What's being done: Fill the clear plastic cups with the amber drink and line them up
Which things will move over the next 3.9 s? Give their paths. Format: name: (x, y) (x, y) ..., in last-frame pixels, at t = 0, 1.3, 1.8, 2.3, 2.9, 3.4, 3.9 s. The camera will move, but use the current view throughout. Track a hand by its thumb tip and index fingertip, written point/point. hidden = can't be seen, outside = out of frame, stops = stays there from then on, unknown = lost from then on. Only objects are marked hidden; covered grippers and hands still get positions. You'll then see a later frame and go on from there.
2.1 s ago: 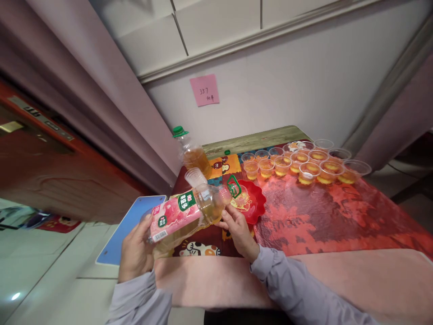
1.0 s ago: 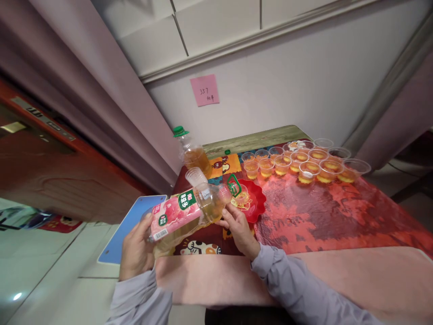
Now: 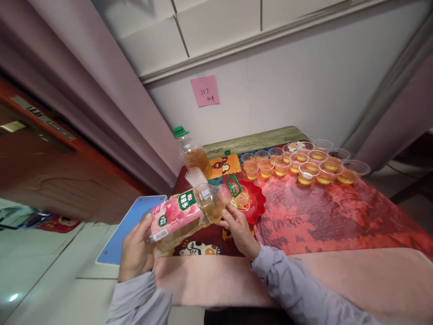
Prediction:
left hand: (157, 215)/(156, 213) (158, 214)/(156, 212) (156, 214)/(157, 212) (157, 214)/(157, 212) (160, 218)/(163, 214) (161, 227)/(167, 219) (161, 231)/(167, 222)
right hand: (221, 209)/(217, 200) (222, 209)/(216, 200) (222, 208)/(216, 201) (222, 209)/(216, 200) (220, 212)/(220, 198) (215, 224)/(214, 204) (235, 196)/(237, 186)

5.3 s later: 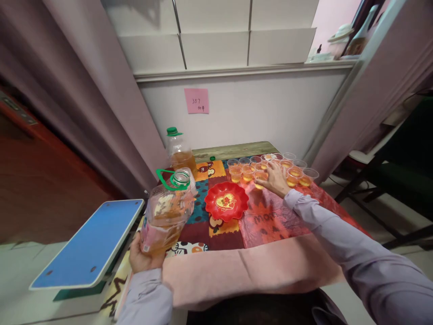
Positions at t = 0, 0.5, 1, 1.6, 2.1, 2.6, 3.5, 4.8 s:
large open drink bottle with pink label: (165, 217) (165, 217) (168, 218) (173, 218) (174, 218) (172, 217) (167, 218) (176, 215)
clear plastic cup: hidden hidden hidden hidden hidden (184, 168) (224, 197) (228, 194)
left hand: (141, 230)/(148, 223) (141, 229)/(149, 221) (140, 234)/(149, 224) (142, 236)/(151, 226) (143, 236)/(150, 227) (142, 236)/(149, 224) (140, 234)/(147, 222) (135, 226)/(138, 222)
right hand: (254, 179)/(261, 173) (260, 179)/(268, 175) (249, 173)/(252, 165) (183, 185)/(178, 181) (185, 183)/(181, 180) (189, 170)/(187, 172) (230, 196)/(226, 190) (208, 207)/(207, 200)

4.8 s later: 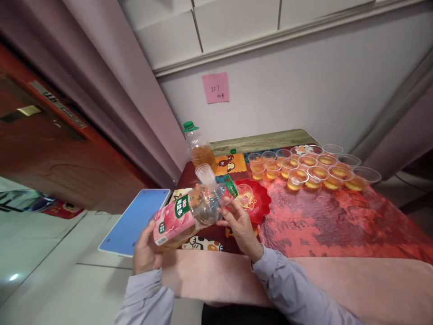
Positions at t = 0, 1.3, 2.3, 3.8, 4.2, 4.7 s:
left hand: (156, 219)/(160, 214) (162, 208)/(161, 206) (162, 206)/(160, 206) (165, 206)/(159, 207) (163, 206)/(159, 206) (161, 206)/(159, 205)
right hand: (221, 210)/(222, 200) (228, 204)/(223, 199) stops

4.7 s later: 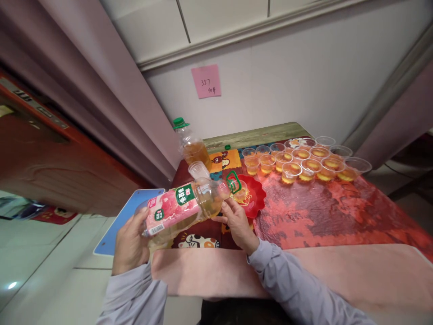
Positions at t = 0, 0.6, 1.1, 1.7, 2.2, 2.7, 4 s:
large open drink bottle with pink label: (183, 205) (183, 205) (183, 205) (184, 206) (188, 207) (183, 214) (186, 208)
clear plastic cup: (240, 190) (240, 190) (240, 190) (240, 190) (240, 190) (240, 190) (248, 176)
left hand: (152, 207)/(151, 207) (152, 208)/(151, 207) (153, 208)/(152, 208) (155, 209)/(154, 207) (161, 214)/(168, 209) (159, 222)/(168, 216) (160, 222)/(166, 212)
right hand: (221, 202)/(217, 197) (221, 202)/(217, 197) (222, 201)/(217, 198) (222, 201)/(218, 197) (217, 204)/(216, 191) (213, 214)/(212, 195) (243, 179)/(252, 167)

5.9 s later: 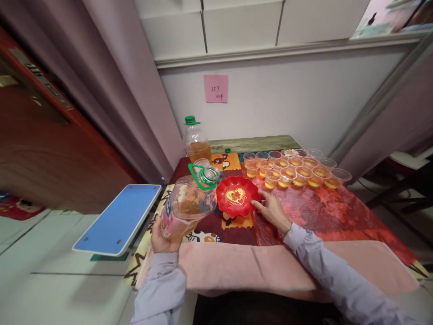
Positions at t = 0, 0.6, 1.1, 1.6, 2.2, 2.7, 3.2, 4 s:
clear plastic cup: hidden hidden hidden (202, 169) (200, 163) (236, 189) (239, 192) (241, 189)
right hand: (253, 201)/(255, 194) (222, 201)/(223, 180) (225, 192)/(221, 180) (206, 172)/(204, 172) (204, 164)/(204, 166) (240, 192)/(240, 194) (241, 190)/(241, 179) (220, 205)/(220, 188)

